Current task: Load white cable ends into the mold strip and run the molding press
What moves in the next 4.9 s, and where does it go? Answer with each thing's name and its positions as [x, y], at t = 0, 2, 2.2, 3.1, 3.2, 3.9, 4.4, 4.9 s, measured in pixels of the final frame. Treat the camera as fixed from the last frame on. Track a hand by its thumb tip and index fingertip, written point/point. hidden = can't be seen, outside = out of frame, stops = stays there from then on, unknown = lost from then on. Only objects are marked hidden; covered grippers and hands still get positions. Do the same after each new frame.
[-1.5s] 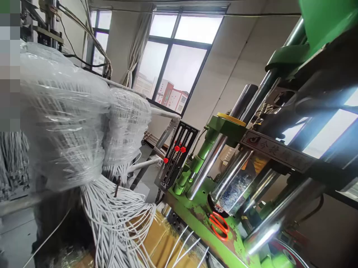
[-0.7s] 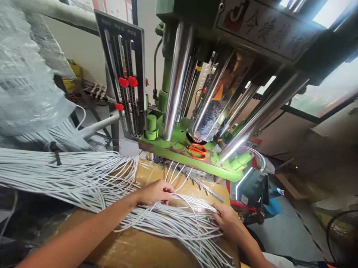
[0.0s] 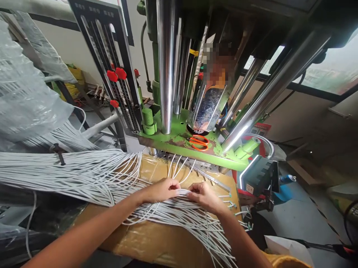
metal mold strip: [213, 179] [201, 190] [197, 192] [198, 193] [199, 193] stops
small bunch of white cables: [182, 194] [182, 225] [186, 225] [187, 220] [185, 212] [182, 208] [185, 211] [178, 192]
left hand: [181, 193]/[180, 196] [185, 223]/[190, 227] [189, 223]/[196, 227] [192, 218]/[200, 218] [194, 212]/[198, 212] [188, 206]/[197, 205] [184, 206]/[197, 205] [185, 189]/[187, 189]
right hand: [187, 193]/[186, 197] [208, 204]/[203, 196] [201, 213]/[198, 198] [200, 214]/[199, 196] [197, 215]/[198, 196] stops

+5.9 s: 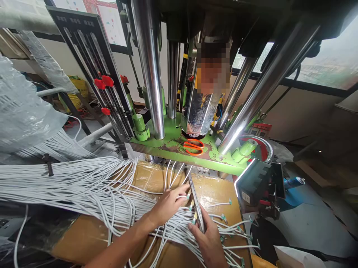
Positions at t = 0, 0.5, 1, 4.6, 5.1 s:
metal mold strip: [196, 203] [202, 209] [203, 206] [208, 216] [208, 216]
small bunch of white cables: [175, 176] [175, 176] [175, 176] [186, 197] [118, 164]
small bunch of white cables: [178, 203] [184, 215] stops
left hand: [183, 198]/[188, 186] [176, 184]/[178, 183] [188, 194]/[193, 197] [183, 210]/[184, 218] [107, 139]/[107, 143]
right hand: [190, 223]/[196, 203] [197, 228]/[201, 207] [198, 230]/[202, 209] [220, 210]/[221, 227] [222, 208]/[222, 206]

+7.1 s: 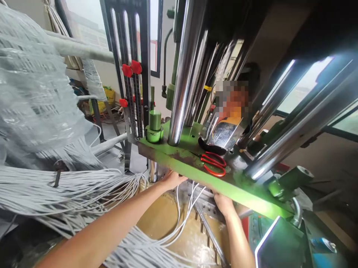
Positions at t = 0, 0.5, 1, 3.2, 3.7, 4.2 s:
metal mold strip: [208, 229] [208, 229] [208, 229] [208, 229] [208, 229] [216, 252]
small bunch of white cables: [187, 203] [188, 203] [185, 200] [182, 211] stops
left hand: [189, 175]/[187, 172] [195, 183]/[192, 178] [192, 180]/[194, 179] unknown

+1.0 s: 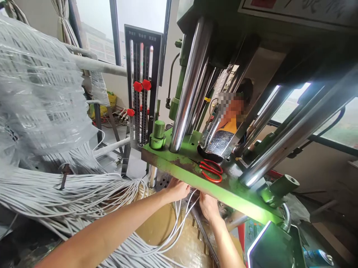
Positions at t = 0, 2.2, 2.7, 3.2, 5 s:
metal mold strip: [205, 234] [205, 234] [205, 234] [211, 260] [212, 238]
small bunch of white cables: [182, 208] [179, 219] stops

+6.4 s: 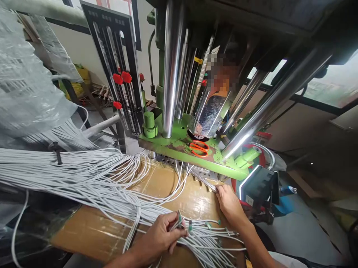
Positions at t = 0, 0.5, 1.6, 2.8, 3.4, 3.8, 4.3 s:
metal mold strip: [204, 179] [197, 204] [197, 206] [199, 207] [199, 203] [202, 205] [204, 209]
small bunch of white cables: [178, 225] [183, 233] [181, 216] [176, 204] [183, 205] [177, 206] [185, 211]
left hand: [189, 229]/[187, 230] [190, 233]/[196, 238] [188, 215]/[189, 223] [188, 205]/[189, 203] [188, 202]/[195, 203] [176, 191]/[169, 179] [190, 198]/[196, 200]
right hand: [220, 194]/[214, 191] [197, 229]/[198, 210] [193, 229]/[198, 210] [198, 232]/[201, 212] [198, 231]/[201, 210] [201, 232]/[203, 211] [204, 236]/[205, 216]

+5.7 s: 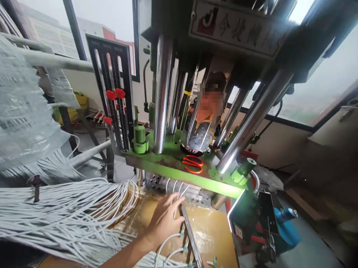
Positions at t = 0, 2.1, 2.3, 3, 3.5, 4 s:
metal mold strip: hidden hidden [192, 193] [201, 214] [200, 225] [205, 234]
small bunch of white cables: [176, 190] [167, 185] [174, 189] [134, 177] [100, 166] hidden
small bunch of white cables: [169, 246] [169, 246] [169, 246] [169, 246] [169, 246] [174, 259]
left hand: [179, 218]/[184, 204] [164, 184]/[168, 187] [168, 186]/[170, 192] unknown

